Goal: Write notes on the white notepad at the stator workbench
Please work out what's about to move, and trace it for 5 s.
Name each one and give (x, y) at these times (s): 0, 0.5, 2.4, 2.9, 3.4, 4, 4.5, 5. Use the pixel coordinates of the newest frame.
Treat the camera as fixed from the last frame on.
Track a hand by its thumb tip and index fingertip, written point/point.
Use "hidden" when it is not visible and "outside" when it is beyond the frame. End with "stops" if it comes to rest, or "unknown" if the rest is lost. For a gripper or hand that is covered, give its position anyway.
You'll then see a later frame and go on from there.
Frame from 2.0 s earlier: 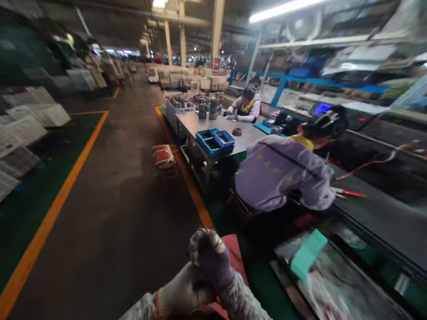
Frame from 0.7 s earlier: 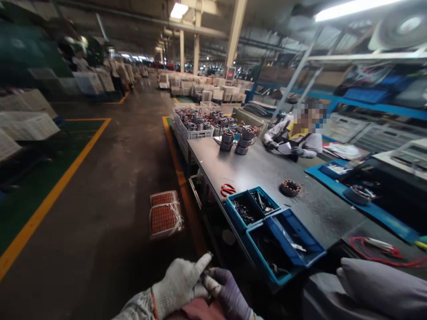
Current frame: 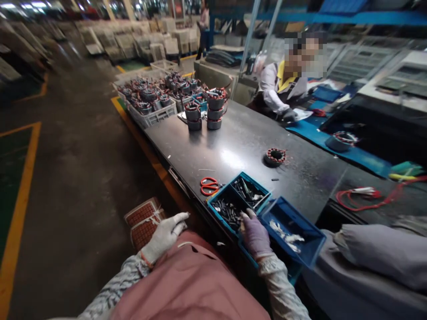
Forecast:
white notepad: (184, 116) (184, 116) (186, 110) (184, 111) (182, 113) (165, 128) (163, 134) (168, 138)
clear ballpoint pen: hidden hidden (153, 78) (153, 78) (153, 78) (153, 78) (144, 111) (152, 104)
left hand: (182, 222)/(188, 215) (180, 178)/(186, 177) (132, 138)/(137, 143) (139, 139)/(143, 139) (134, 135)/(139, 140) (156, 137)/(159, 136) (155, 132)/(160, 130) (170, 131)/(178, 129)
right hand: (244, 219)/(239, 212) (254, 197)/(258, 196) (187, 116)/(183, 118) unknown

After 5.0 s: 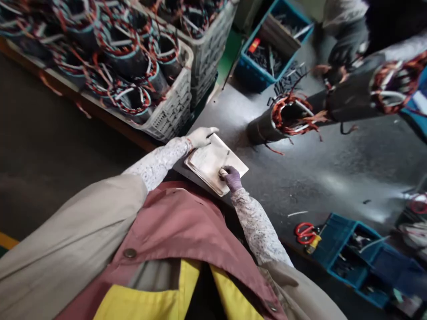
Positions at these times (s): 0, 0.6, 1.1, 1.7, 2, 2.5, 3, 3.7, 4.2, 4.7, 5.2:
clear ballpoint pen: (225, 161) (260, 159) (239, 165) (232, 163) (231, 161) (230, 160) (241, 172) (226, 157) (225, 155) (223, 154) (222, 151)
left hand: (207, 142)/(217, 132) (207, 180)/(212, 174) (207, 179)/(211, 174) (204, 173)/(206, 168) (204, 172)/(206, 166) (203, 171)/(206, 165) (204, 170)/(206, 165) (205, 168)/(207, 164) (199, 151)/(203, 145) (203, 154)/(204, 144) (203, 156)/(204, 143)
right hand: (219, 171)/(220, 170) (241, 166)/(244, 167) (234, 166)/(236, 162) (231, 171)/(233, 167) (230, 173)/(233, 168) (229, 174)/(232, 170) (237, 174)/(243, 173) (220, 154)/(221, 154) (214, 156)/(215, 155) stops

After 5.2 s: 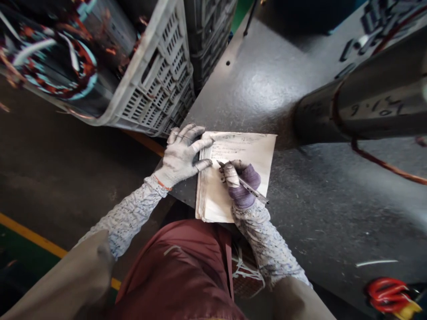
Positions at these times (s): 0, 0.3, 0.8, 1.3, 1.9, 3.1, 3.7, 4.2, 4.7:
clear ballpoint pen: (244, 183) (254, 181) (236, 184) (234, 182) (235, 182) (253, 176) (258, 167) (255, 167) (255, 168)
left hand: (208, 162)/(209, 142) (209, 162)/(210, 142) (206, 161)/(208, 137) (210, 136)/(215, 125) (209, 135)/(215, 130) (210, 150)/(217, 133) (211, 150)/(220, 139) stops
right hand: (226, 165)/(227, 164) (232, 162)/(230, 162) (215, 169)/(212, 169) (214, 166)/(210, 167) (214, 167)/(211, 167) (235, 159)/(233, 160) (237, 151)/(240, 151) stops

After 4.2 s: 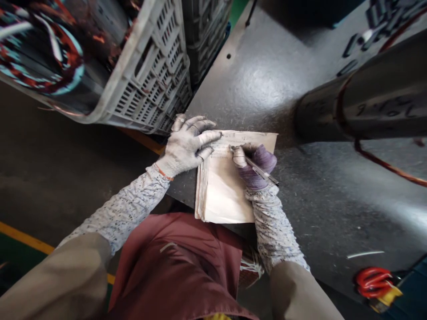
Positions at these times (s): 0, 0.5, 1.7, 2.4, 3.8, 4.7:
clear ballpoint pen: (255, 166) (255, 167) (262, 168) (258, 166) (261, 154) (261, 173)
left hand: (211, 148)/(218, 137) (211, 149)/(218, 137) (211, 149)/(217, 138) (211, 149)/(217, 138) (185, 192)/(193, 185) (219, 158)/(223, 154)
right hand: (234, 148)/(237, 150) (236, 149)/(238, 151) (241, 147)/(243, 150) (240, 148)/(242, 150) (255, 131)/(255, 133) (238, 152)/(243, 153)

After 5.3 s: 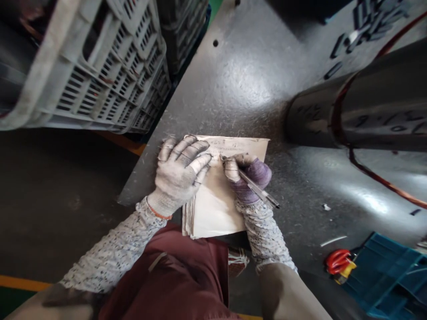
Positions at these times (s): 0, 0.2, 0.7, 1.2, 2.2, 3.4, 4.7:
white notepad: (222, 187) (222, 187) (222, 187) (222, 187) (222, 187) (216, 198) (204, 185)
clear ballpoint pen: (250, 182) (255, 182) (251, 181) (258, 181) (257, 181) (240, 184) hidden
left hand: (207, 165)/(210, 160) (207, 164)/(210, 160) (206, 164)/(210, 159) (206, 164)/(209, 160) (207, 165)/(208, 160) (201, 165)/(203, 143) (202, 136)/(189, 137)
right hand: (227, 158)/(230, 163) (230, 157)/(232, 160) (227, 157)/(229, 159) (234, 156)/(237, 160) (235, 157)/(238, 161) (233, 194)/(229, 175) unknown

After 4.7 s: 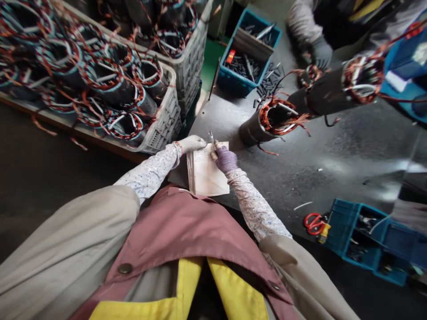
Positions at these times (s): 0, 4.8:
white notepad: (208, 169) (221, 120)
left hand: (205, 147)/(199, 148) (183, 171)/(180, 165)

